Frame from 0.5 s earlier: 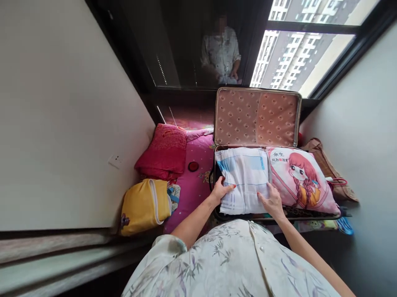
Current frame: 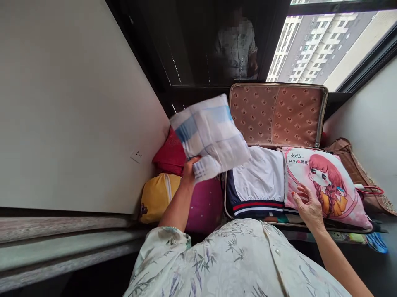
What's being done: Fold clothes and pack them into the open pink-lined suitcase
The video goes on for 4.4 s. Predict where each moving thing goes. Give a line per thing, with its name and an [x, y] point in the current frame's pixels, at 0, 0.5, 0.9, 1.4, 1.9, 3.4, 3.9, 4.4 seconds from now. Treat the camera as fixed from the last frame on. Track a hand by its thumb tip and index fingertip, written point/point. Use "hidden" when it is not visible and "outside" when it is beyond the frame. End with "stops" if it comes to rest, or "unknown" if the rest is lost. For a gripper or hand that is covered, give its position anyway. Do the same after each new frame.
folded blue and white plaid cloth: [230, 165] [211, 155] stops
pink cartoon girl pillow: [324, 186] [322, 185] [322, 184] [248, 158] [176, 153] stops
white and navy garment with striped hem: [256, 183] [256, 183] [256, 183] [256, 183] [256, 183] [269, 187] [192, 188] [153, 189]
right hand: [293, 192]/[298, 183] [301, 193]/[313, 186] [306, 194]/[311, 185] [265, 196]/[251, 189] [267, 192]/[261, 183] [279, 189]/[274, 184] [269, 165]/[266, 159] unknown

